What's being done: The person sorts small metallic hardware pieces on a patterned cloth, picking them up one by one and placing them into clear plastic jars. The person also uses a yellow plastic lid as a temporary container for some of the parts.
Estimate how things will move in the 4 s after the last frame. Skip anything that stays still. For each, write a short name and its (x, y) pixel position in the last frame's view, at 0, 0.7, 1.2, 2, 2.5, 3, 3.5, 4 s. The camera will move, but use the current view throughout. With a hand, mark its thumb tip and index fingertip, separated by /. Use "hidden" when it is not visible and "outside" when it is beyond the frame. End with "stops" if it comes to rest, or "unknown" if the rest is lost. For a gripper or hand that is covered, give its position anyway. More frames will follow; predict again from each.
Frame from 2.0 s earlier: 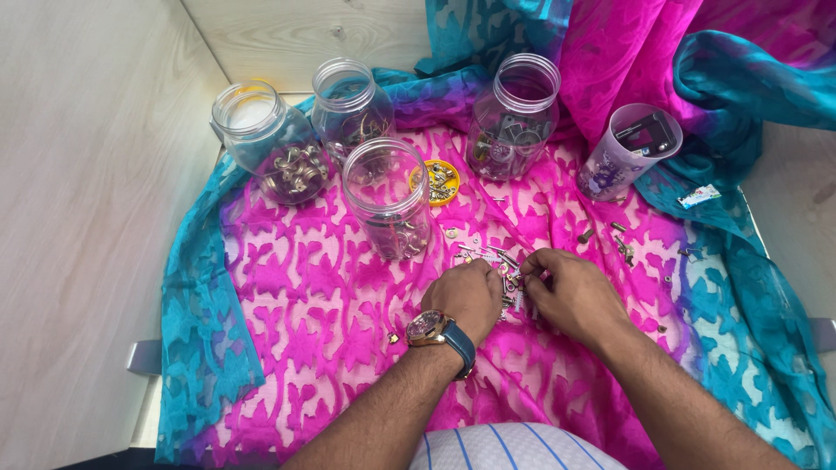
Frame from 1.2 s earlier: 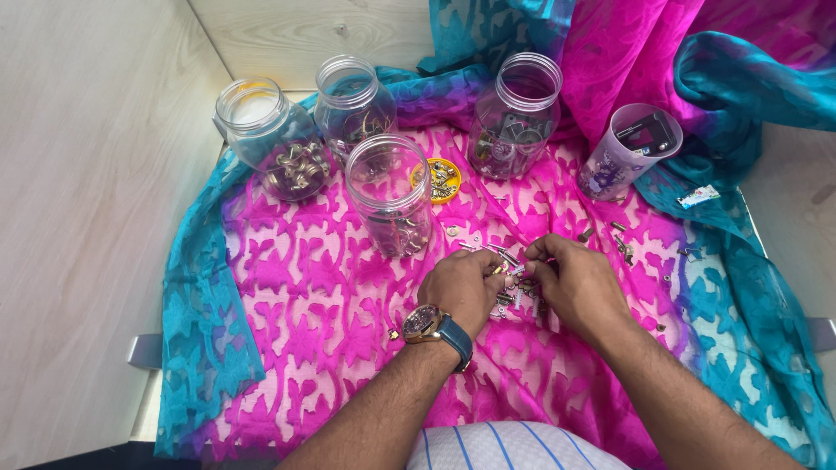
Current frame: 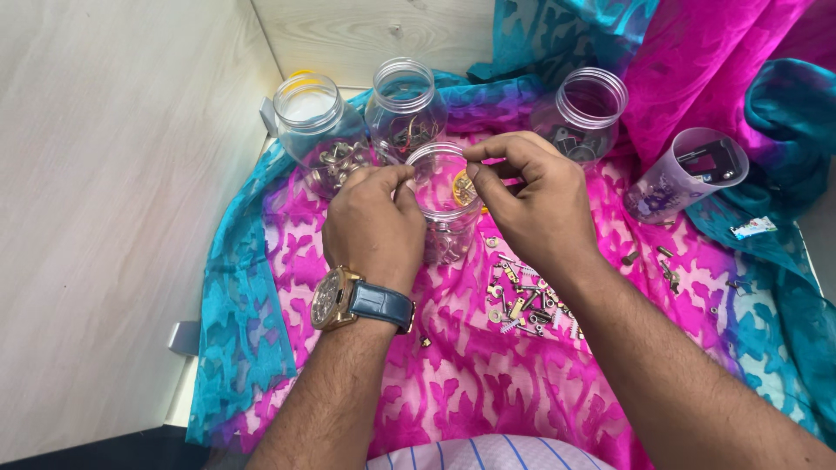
dark metal screw: (468, 163) (452, 177) (449, 181) hidden hidden hidden hidden hidden
left hand: (404, 188)/(410, 174) (425, 194)/(417, 164) (426, 201)/(415, 168) (514, 220)/(500, 208) (480, 304)/(478, 289) (478, 296)/(485, 294) (484, 302)/(489, 290) (495, 306)/(494, 289)
right hand: (473, 169)/(470, 154) (453, 178)/(459, 149) (450, 183)/(449, 151) (529, 192)/(515, 211) (521, 300)/(530, 274) (521, 294)/(530, 277) (533, 285)/(537, 276) (539, 269)/(539, 260)

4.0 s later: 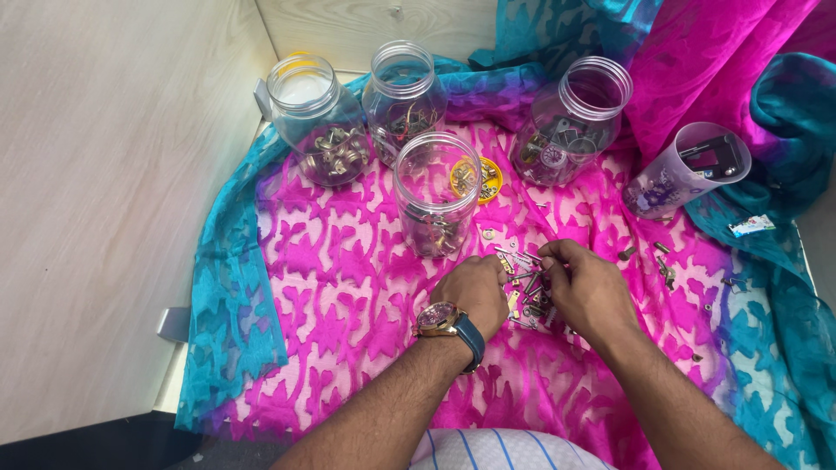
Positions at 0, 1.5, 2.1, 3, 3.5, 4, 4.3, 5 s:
small brass piece: (506, 266) (508, 268) (510, 270) (510, 278) (522, 258) (450, 177) (430, 174) hidden
thin silver screw: hidden (529, 257) (541, 259) (535, 260) (546, 239) (488, 160) (445, 169) hidden
left hand: (499, 298)/(498, 280) (510, 290)/(509, 281) (513, 288)/(511, 280) (509, 289)/(508, 279) (526, 258)/(523, 247) (444, 181)/(439, 172) (428, 181)/(424, 160) (437, 175)/(424, 154)
right hand: (545, 261)/(545, 252) (545, 264)/(545, 247) (549, 263)/(550, 247) (544, 268)/(546, 250) (551, 241)/(555, 230) (503, 162)/(507, 144) (455, 173)/(456, 161) (452, 172)/(455, 157)

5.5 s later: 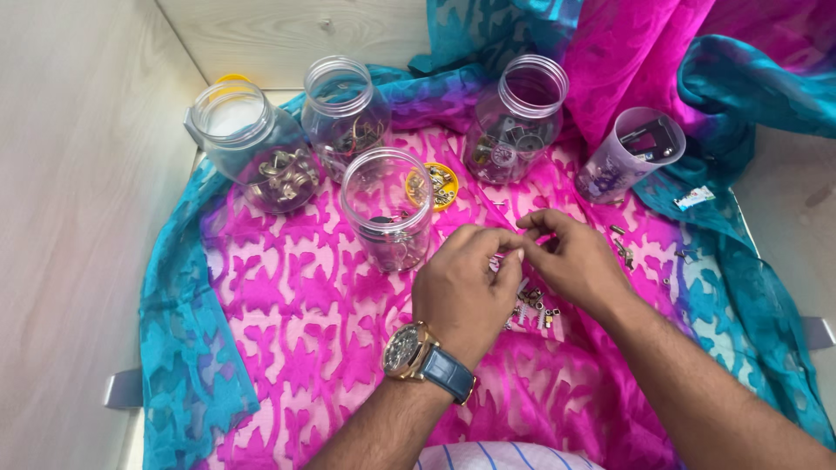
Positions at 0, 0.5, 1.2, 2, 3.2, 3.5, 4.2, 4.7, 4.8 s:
slim metal screw: hidden hidden hidden hidden (521, 284) (521, 283) (515, 290) (511, 284) (509, 266)
left hand: (518, 256)/(516, 241) (502, 314)/(496, 284) (497, 298)/(485, 275) (496, 291)/(490, 274) (507, 278)/(499, 277) stops
right hand: (520, 243)/(527, 223) (545, 297)/(556, 265) (500, 276)/(495, 232) (526, 293)/(522, 265) (530, 293)/(531, 270) (529, 291)/(532, 268) (529, 287)/(532, 278) (518, 277)/(519, 271) (511, 275)/(515, 271)

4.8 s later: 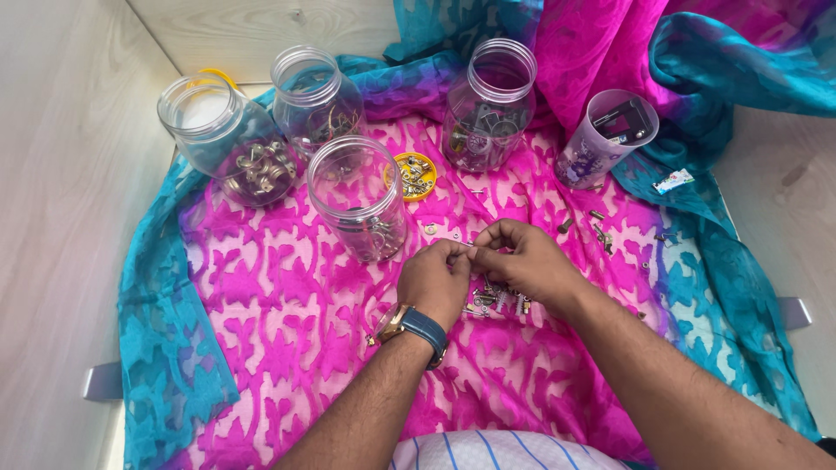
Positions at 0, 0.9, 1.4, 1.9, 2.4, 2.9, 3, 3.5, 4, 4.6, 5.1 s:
short silver pin: (453, 255) (443, 249) (447, 263) (438, 263) (447, 255) (452, 255) (441, 250) (363, 205) (305, 166) hidden hidden
slim metal screw: (470, 247) (457, 251) (458, 253) (455, 251) (459, 248) (468, 232) (466, 224) (414, 165) (342, 145) hidden hidden
left hand: (465, 257)/(461, 255) (453, 251)/(448, 241) (459, 269)/(455, 266) (456, 262)/(454, 265) (453, 260)/(457, 265) (453, 267)/(447, 261) (446, 258)/(439, 256) (372, 211)/(362, 203) (312, 179)/(298, 160) (313, 173)/(299, 158) (315, 172)/(303, 157)
right hand: (472, 255)/(478, 251) (462, 262)/(461, 254) (463, 257)/(460, 253) (462, 256)/(459, 248) (466, 256)/(462, 243) (471, 240)/(468, 229) (467, 231)/(466, 220) (411, 173)/(416, 155) (344, 150)/(351, 140) (323, 154)/(332, 141) (336, 155)/(347, 140)

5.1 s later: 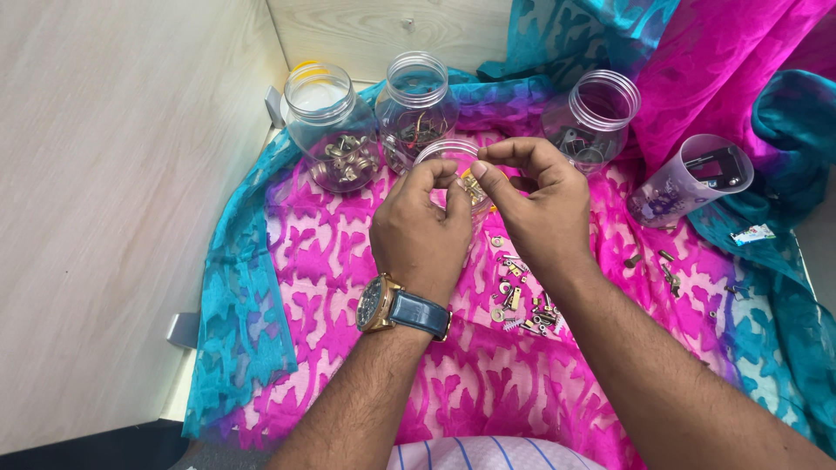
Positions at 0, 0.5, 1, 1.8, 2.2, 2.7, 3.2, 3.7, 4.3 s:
small steel screw: hidden hidden hidden hidden hidden (568, 263) (530, 167) (454, 194) hidden
left hand: (460, 181)/(451, 165) (550, 270)/(545, 260) (533, 325)/(518, 298) (521, 306)/(516, 303) (514, 302)/(509, 301) (520, 288)/(507, 289) (500, 192)/(498, 178) (443, 201)/(429, 169) (449, 206)/(414, 165)
right hand: (479, 168)/(488, 155) (560, 241)/(564, 236) (558, 320)/(570, 301) (564, 304)/(570, 301) (572, 296)/(578, 295) (577, 269)/(580, 262) (540, 181)/(543, 170) (471, 196)/(476, 157) (471, 196)/(481, 155)

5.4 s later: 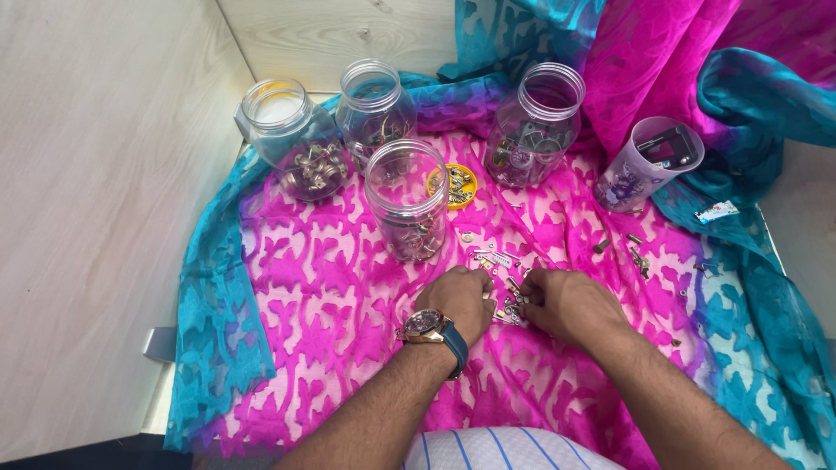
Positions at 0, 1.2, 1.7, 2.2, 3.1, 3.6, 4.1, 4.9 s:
small white ribbed piece: hidden hidden hidden (367, 175) (378, 188) (379, 187) (377, 187) hidden
small metal bolt: hidden hidden (513, 229) (425, 165) (419, 169) (418, 167) (418, 167) hidden
left hand: (493, 308)/(486, 289) (482, 280)/(481, 265) (482, 226)/(469, 225) (370, 182)/(357, 157) (383, 193)/(372, 168) (385, 191)/(371, 167) (384, 190)/(372, 168) (391, 190)/(375, 163)
right hand: (525, 312)/(532, 288) (523, 289)/(529, 276) (514, 234)/(525, 232) (428, 172)/(437, 152) (411, 178)/(423, 143) stops

